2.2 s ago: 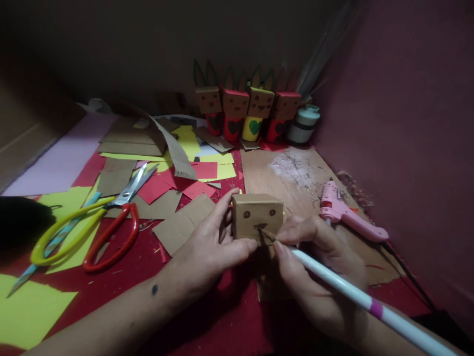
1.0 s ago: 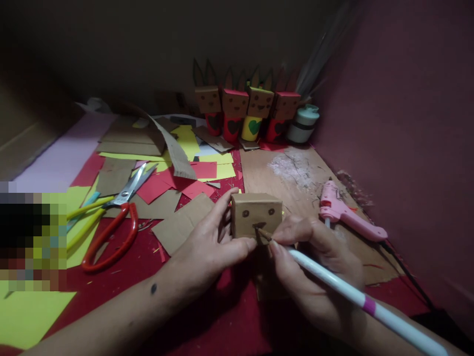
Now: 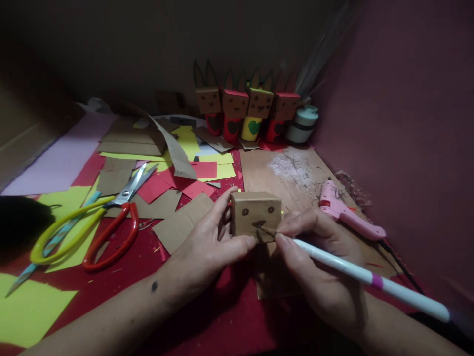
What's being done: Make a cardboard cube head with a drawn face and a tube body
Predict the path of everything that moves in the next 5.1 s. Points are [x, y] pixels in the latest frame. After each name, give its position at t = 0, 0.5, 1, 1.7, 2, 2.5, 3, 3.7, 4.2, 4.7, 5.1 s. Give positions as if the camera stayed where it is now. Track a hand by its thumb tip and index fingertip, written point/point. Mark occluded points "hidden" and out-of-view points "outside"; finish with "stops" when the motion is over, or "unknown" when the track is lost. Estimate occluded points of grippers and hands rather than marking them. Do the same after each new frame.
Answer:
white dual-tip marker: [354, 271] [349, 280] [358, 276] [358, 273] [360, 274] [362, 268] [356, 270] [357, 275] [351, 273] [345, 273] [342, 274]
white marker cap for pink tip: [417, 301] [410, 315] [423, 309] [423, 303] [425, 305] [427, 299] [421, 300] [421, 309] [412, 306] [403, 306] [398, 306]
right hand: [275, 233]/[290, 246] [275, 239]/[280, 245] [280, 233]/[293, 248] [278, 234]/[295, 249] [279, 234]/[295, 248] [284, 233]/[294, 242] [280, 235]/[296, 244] [279, 236]/[294, 248] [275, 236]/[288, 242] [274, 234]/[286, 241] [270, 237]/[279, 241]

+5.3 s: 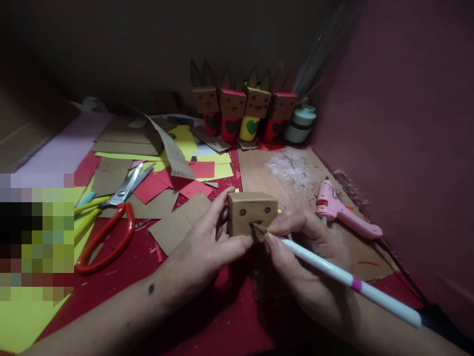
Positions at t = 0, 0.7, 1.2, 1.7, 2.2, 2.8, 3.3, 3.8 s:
white dual-tip marker: [337, 273] [344, 272] [339, 274] [335, 275] [341, 276] [336, 275] [341, 275] [347, 276]
white marker cap for pink tip: [392, 305] [402, 304] [394, 306] [389, 307] [397, 308] [391, 306] [398, 305] [407, 306]
right hand: [268, 236]/[277, 241] [272, 234]/[284, 241] [271, 235]/[278, 240] [269, 237]/[275, 243] [271, 238]/[279, 245] [268, 238]/[275, 245] [270, 237]/[279, 246] [272, 236]/[287, 248]

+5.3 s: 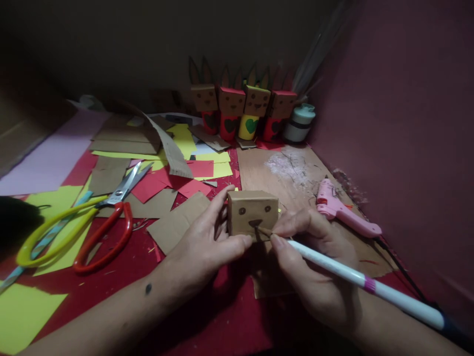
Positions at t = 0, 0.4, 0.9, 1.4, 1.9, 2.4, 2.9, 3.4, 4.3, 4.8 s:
white dual-tip marker: [348, 274] [351, 270] [358, 267] [355, 264] [349, 268] [352, 268] [347, 276] [347, 275] [435, 240] [334, 237]
white marker cap for pink tip: [410, 305] [414, 299] [421, 292] [417, 290] [410, 295] [414, 295] [408, 307] [407, 303] hidden [376, 274]
left hand: [261, 233]/[245, 192] [260, 233]/[244, 192] [261, 234]/[250, 196] [261, 233]/[246, 194] [262, 233]/[246, 189] [263, 233]/[247, 191] [263, 232]/[251, 194] [262, 234]/[250, 195] [253, 225]/[230, 182] [249, 223]/[231, 176]
right hand: [274, 236]/[287, 246] [275, 235]/[292, 247] [278, 234]/[290, 241] [277, 234]/[291, 240] [271, 235]/[289, 245] [270, 236]/[289, 247] [271, 237]/[286, 247] [268, 236]/[289, 247] [308, 183]/[315, 181] [283, 200]/[277, 192]

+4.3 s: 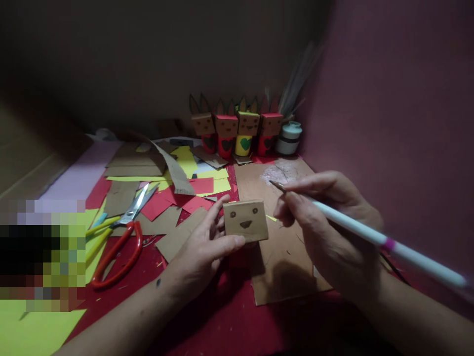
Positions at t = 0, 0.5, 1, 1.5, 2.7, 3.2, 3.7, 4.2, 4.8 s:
cardboard cube head with drawn face: [245, 222] [246, 220] [244, 213] [242, 212] [234, 212] [250, 221] [271, 220] [270, 226] [270, 226]
white dual-tip marker: [367, 233] [313, 239] [324, 252] [314, 250] [321, 205] [310, 194] [321, 177] [332, 217] [318, 209]
white marker cap for brown tip: hidden hidden hidden hidden hidden hidden hidden [222, 228] [227, 216]
white marker cap for pink tip: [431, 265] [347, 268] [365, 281] [349, 279] [360, 214] [345, 200] [357, 176] [381, 224] [360, 207]
left hand: [248, 234]/[228, 197] [246, 233]/[229, 192] [239, 228]/[223, 186] [241, 227]/[222, 187] [244, 222]/[211, 188] [256, 236]/[227, 192] [267, 239]/[249, 197] [214, 218]/[211, 220] [231, 220]/[226, 219]
right hand: [284, 196]/[287, 195] [270, 211]/[264, 204] [273, 220]/[272, 203] [269, 220]/[270, 214] [276, 193]/[278, 196] [277, 192]/[279, 187] [290, 173]/[291, 177] [279, 205]/[279, 207] [280, 200]/[288, 214]

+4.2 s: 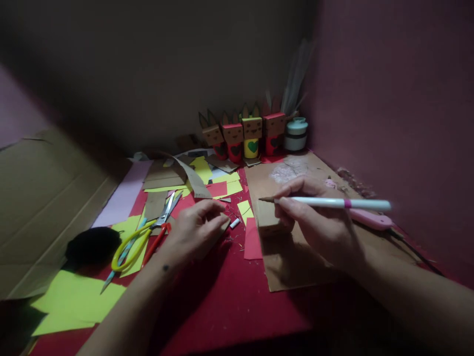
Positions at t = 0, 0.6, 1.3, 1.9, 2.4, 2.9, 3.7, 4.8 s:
cardboard cube head with drawn face: [271, 218] [271, 218] [271, 218] [271, 218] [271, 218] [271, 218] [274, 217] [261, 217]
white dual-tip marker: [326, 203] [311, 197] [301, 217] [261, 197] [299, 205] [301, 232] [299, 208] [321, 269]
white marker cap for brown tip: [235, 223] [234, 210] [250, 225] [225, 219] [356, 197] [345, 224] [320, 227] [381, 309]
white marker cap for pink tip: [371, 205] [349, 191] [340, 210] [294, 175] [249, 214] [252, 242] [237, 218] hidden
left hand: [227, 215]/[225, 217] [238, 213]/[235, 213] [251, 228]/[250, 230] [225, 228]/[228, 225] [235, 218]/[233, 202] [256, 241]/[254, 258] [245, 222]/[246, 210] [264, 238]/[249, 197]
right hand: [277, 197]/[277, 198] [277, 192]/[285, 204] [264, 216]/[272, 227] [262, 229]/[249, 223] [278, 189]/[278, 209] [257, 225]/[274, 260] [281, 232]/[273, 198] [269, 245]/[274, 247]

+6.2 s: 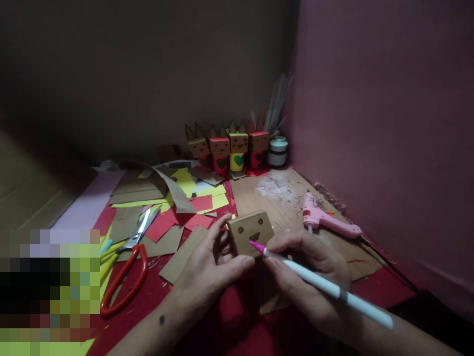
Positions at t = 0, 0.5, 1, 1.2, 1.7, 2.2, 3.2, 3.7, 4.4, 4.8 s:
cardboard cube head with drawn face: [250, 235] [243, 227] [236, 219] [236, 226] stops
white dual-tip marker: [320, 283] [305, 257] [288, 232] [291, 243] [300, 263] [295, 261] [292, 260] [288, 262] [291, 255] [294, 260]
white marker cap for brown tip: [372, 311] [355, 262] [329, 233] [331, 249] [345, 284] [335, 278] [328, 275] [323, 277] [326, 267] [329, 275]
left hand: [259, 258]/[237, 216] [251, 253]/[245, 219] [245, 234]/[242, 210] [243, 241]/[237, 214] [243, 244]/[229, 217] [245, 246]/[229, 217] stops
right hand: [270, 264]/[272, 263] [256, 256]/[262, 258] [249, 233]/[251, 235] [249, 239]/[251, 243] [252, 245]/[257, 248] [250, 244]/[255, 248] [248, 241]/[252, 248] [244, 245]/[247, 247] [246, 241]/[251, 244] [250, 240]/[254, 247]

